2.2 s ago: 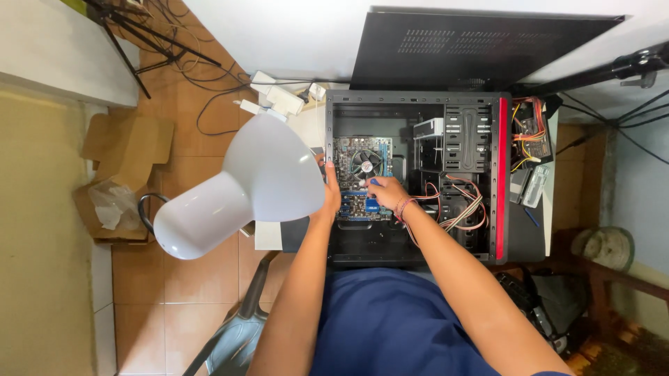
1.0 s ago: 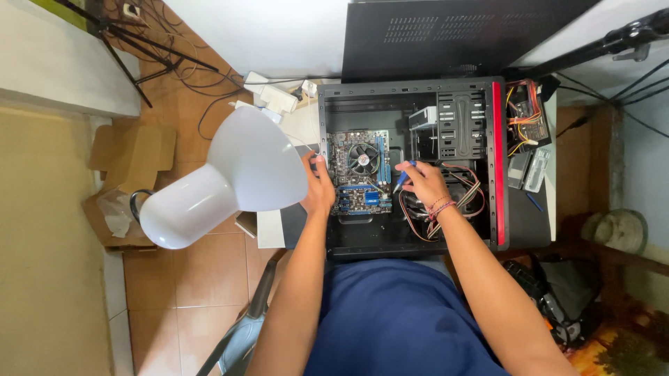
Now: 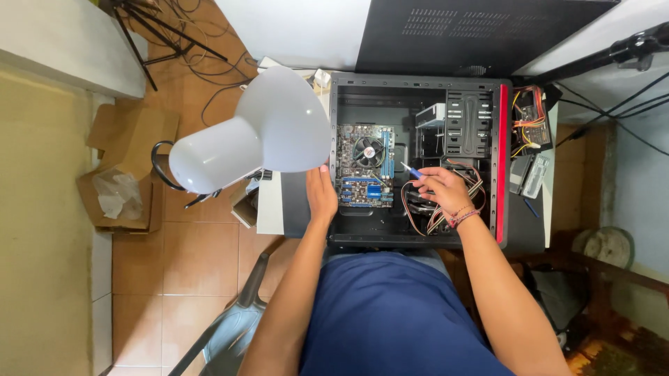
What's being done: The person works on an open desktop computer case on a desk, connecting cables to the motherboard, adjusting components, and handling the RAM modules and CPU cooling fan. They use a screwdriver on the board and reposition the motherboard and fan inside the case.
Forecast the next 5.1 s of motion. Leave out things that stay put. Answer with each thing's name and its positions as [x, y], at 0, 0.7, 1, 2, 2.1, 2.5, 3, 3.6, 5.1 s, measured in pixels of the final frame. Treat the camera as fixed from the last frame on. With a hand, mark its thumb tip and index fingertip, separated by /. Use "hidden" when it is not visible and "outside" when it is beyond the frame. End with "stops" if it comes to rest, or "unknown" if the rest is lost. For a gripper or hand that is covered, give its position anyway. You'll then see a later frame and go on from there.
blue-handled screwdriver: [415, 173] [408, 179] [388, 187] [398, 181] stops
left hand: [323, 168]/[321, 159] [324, 179]/[325, 172] [322, 177]/[323, 171] [324, 179]/[323, 175] [325, 179]/[323, 173] [326, 181]/[321, 175] stops
right hand: [423, 178]/[419, 174] [410, 183]/[408, 177] [384, 190]/[383, 185] [396, 182]/[395, 176] [395, 182]/[395, 177] [396, 182]/[396, 175] [396, 183]/[396, 176] [394, 184]/[403, 188] [394, 183]/[396, 179]

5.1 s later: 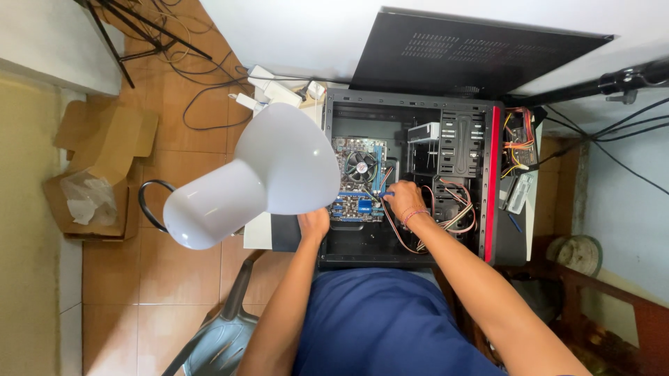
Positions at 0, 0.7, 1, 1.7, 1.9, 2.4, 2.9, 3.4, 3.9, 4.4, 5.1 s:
blue-handled screwdriver: [387, 194] [385, 190] [385, 195] [380, 195] [385, 194] [387, 194] [388, 191] [372, 206] [380, 197] [382, 208] [388, 196]
right hand: [386, 197]/[388, 193] [385, 197]/[384, 188] [388, 199]/[384, 186] [383, 195]/[383, 193] [385, 199]/[385, 190] [391, 196]/[384, 191] [387, 196]/[383, 180] [393, 198]/[387, 191] [380, 213]/[382, 210] [386, 217]/[393, 211] [387, 198]/[392, 195]

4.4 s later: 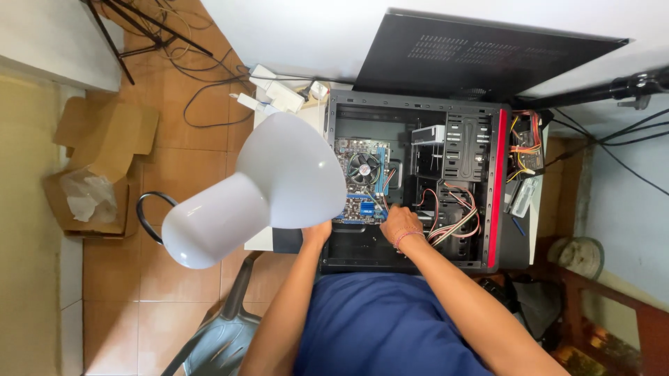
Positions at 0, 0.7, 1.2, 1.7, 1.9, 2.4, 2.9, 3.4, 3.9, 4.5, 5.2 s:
blue-handled screwdriver: [385, 212] [390, 200] stops
right hand: [389, 222]/[395, 215] [390, 202]/[395, 199] [391, 202]/[395, 198] [391, 202]/[396, 198] [391, 202]/[396, 200] [393, 200]/[398, 197] [392, 200]/[397, 197] [392, 200]/[396, 196] [391, 201]/[395, 198] [393, 199]/[387, 197] [395, 200]/[393, 192]

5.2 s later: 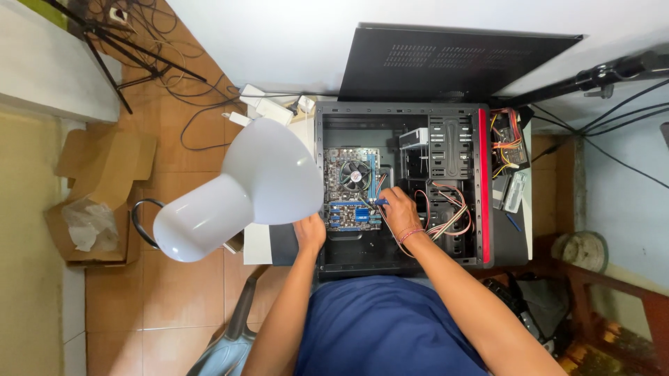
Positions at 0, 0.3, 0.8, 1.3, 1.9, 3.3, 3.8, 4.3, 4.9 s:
right hand: [384, 206]/[382, 198] [384, 204]/[383, 199] [379, 205]/[379, 200] [381, 209]/[379, 204] [381, 221]/[386, 214] [379, 213]/[382, 208] [379, 208]/[381, 206] stops

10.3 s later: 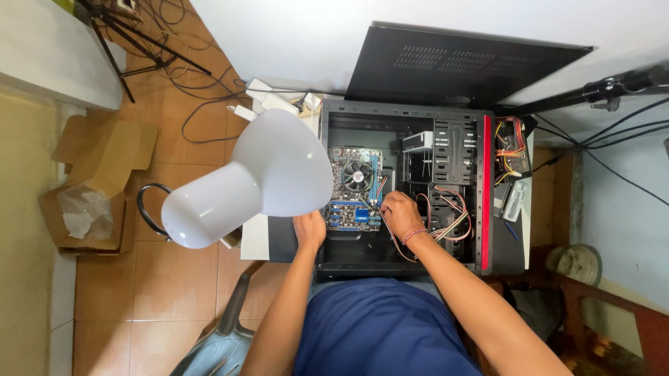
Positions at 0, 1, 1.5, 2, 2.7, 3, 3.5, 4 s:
blue-handled screwdriver: [382, 210] [387, 206] [403, 207] [430, 221] [532, 236] [533, 231] [524, 232] [514, 223]
left hand: [313, 202]/[312, 196] [312, 200]/[310, 194] [348, 200]/[341, 184] [425, 226]/[423, 215] [520, 235]/[513, 226] [551, 230]/[553, 220] [546, 231]/[563, 213] [510, 218]/[519, 197]
right hand: [386, 208]/[385, 208] [388, 210]/[390, 202] [418, 212]/[424, 201] [450, 229]/[457, 218] [554, 229]/[546, 226] [528, 227]/[517, 229] [516, 226]/[508, 228] [508, 218]/[504, 214]

